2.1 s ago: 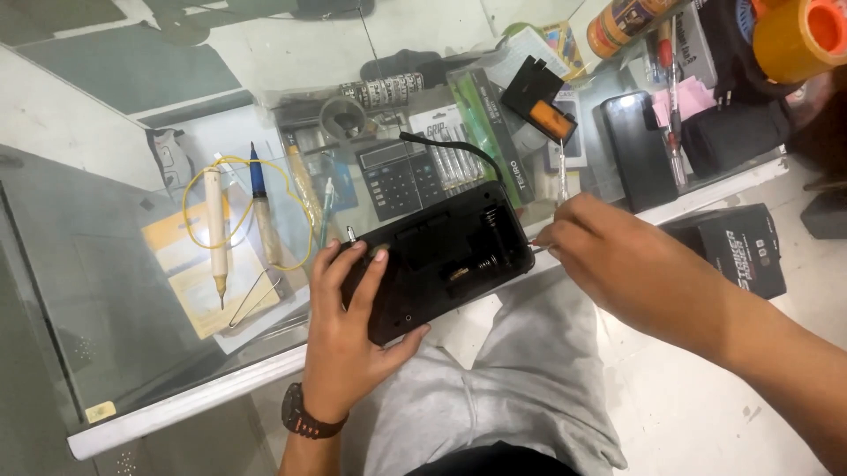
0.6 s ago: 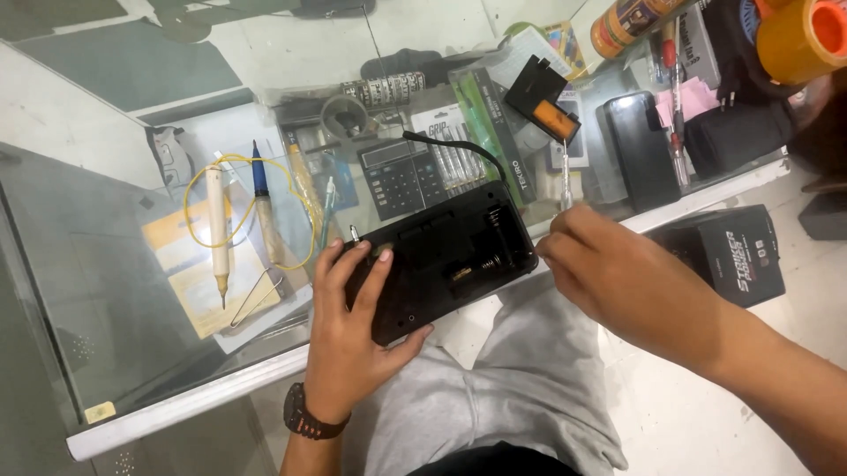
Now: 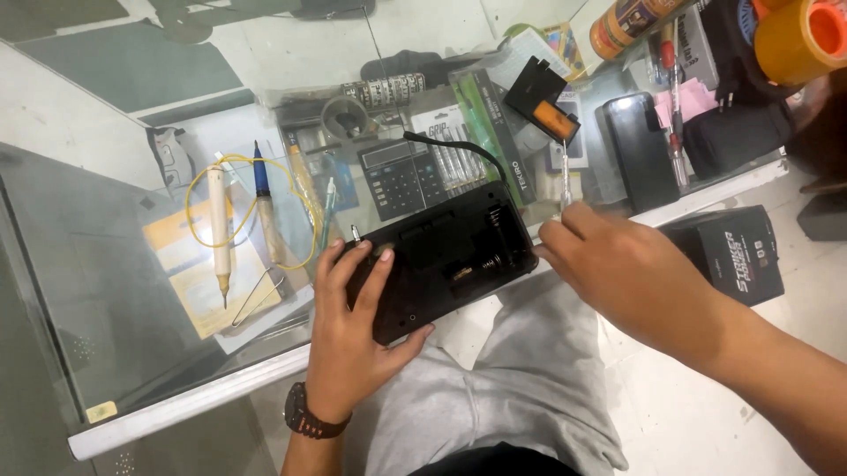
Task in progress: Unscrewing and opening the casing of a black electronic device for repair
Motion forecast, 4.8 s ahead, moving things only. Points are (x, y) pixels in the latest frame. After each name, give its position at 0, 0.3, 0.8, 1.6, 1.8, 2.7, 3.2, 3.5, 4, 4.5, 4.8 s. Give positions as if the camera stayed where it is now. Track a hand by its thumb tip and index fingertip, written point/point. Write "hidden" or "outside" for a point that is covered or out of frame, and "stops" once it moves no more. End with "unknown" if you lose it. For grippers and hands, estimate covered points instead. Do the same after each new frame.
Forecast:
black portable radio: (437, 263) (438, 262) (438, 262) (434, 256) (438, 255) (409, 257) (442, 263) (442, 263) (433, 263) (390, 293) (391, 272)
small screwdriver with red collar: (543, 249) (540, 248) (535, 242) (529, 255) (531, 254) (575, 269) (545, 180) (531, 166) stops
left hand: (428, 318)/(390, 256) (429, 318)/(391, 255) (429, 319)/(392, 254) (431, 318)/(396, 253) (436, 325)/(395, 249) (560, 258)/(564, 254) (340, 358)/(312, 337) (343, 395)/(277, 368) (410, 338)/(307, 251) (314, 313)/(222, 263) (390, 287)/(276, 240)
right hand: (537, 254)/(570, 247) (567, 263)/(562, 242) (556, 263)/(545, 238) (554, 272)/(549, 261) (556, 273)/(554, 261) (615, 293)/(622, 284) (562, 213)/(570, 194) (554, 202)/(552, 184) (507, 231)/(512, 208) (487, 284)/(478, 274) (482, 277)/(472, 293)

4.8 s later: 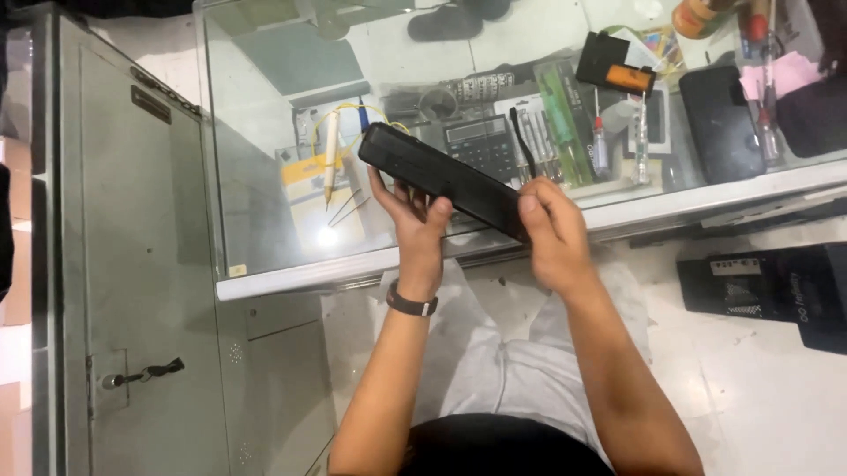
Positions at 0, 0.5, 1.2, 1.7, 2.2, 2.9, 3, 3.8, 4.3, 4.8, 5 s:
black portable radio: (447, 182) (435, 172) (422, 200) (416, 223) (528, 147) (493, 200) (486, 208) (482, 192) stops
clear tester screwdriver: (643, 140) (643, 140) (643, 140) (643, 140) (643, 140) (643, 140) (643, 140) (632, 108) (660, 125) (693, 144) (669, 152)
small metal antenna mount: hidden hidden hidden hidden hidden hidden hidden (441, 112) (458, 131) (486, 109) (482, 110)
cream soldering pen with yellow wire: (331, 155) (331, 155) (331, 155) (331, 155) (331, 155) (314, 134) (307, 137) (315, 149) stops
blue-capped soldering tool: (364, 122) (364, 122) (364, 122) (364, 122) (364, 122) (327, 121) (315, 115) (337, 136) stops
left hand: (445, 193)/(368, 162) (494, 200)/(389, 153) (342, 205)/(382, 156) (321, 222)/(404, 139) (337, 206)/(371, 144) (385, 165)/(386, 148) (382, 153)/(378, 140) (441, 119)/(440, 117) (452, 132)/(467, 116) (484, 95)/(480, 101) (475, 104)/(473, 101)
right hand: (524, 197)/(517, 220) (512, 198)/(505, 229) (462, 278)/(475, 275) (459, 260)/(496, 201) (550, 194)/(573, 123) (519, 212)/(500, 145) (512, 217)/(489, 156) (607, 135)/(614, 131) (667, 165)/(673, 145) (691, 188)/(707, 172) (676, 191)/(702, 176)

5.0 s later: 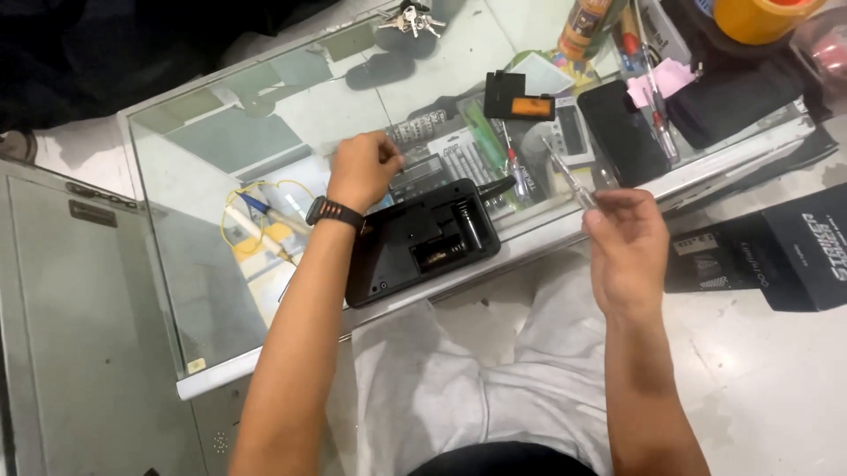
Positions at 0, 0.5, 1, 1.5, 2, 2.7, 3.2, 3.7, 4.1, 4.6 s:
small screwdriver with red collar: (513, 161) (513, 161) (517, 165) (502, 178) (484, 220) (555, 214) (550, 193) (533, 172) (531, 173) (544, 170)
clear tester screwdriver: (572, 180) (594, 175) (586, 170) (578, 164) (570, 158) stops
left hand: (401, 158)/(398, 155) (363, 189)/(350, 171) (373, 271)/(327, 224) (364, 245)/(328, 207) (444, 215)/(443, 197) (350, 197)/(345, 184) (386, 311)/(322, 229) (395, 317)/(322, 230) (396, 317)/(314, 232) (394, 312)/(314, 246)
right hand: (591, 211)/(609, 194) (592, 193)/(620, 190) (533, 164)/(542, 162) (509, 185)/(515, 175) (493, 227)/(500, 214) (570, 220)/(586, 207) (564, 207)/(573, 199) (539, 181)/(542, 174) (532, 189)/(535, 182) (500, 235)/(496, 220)

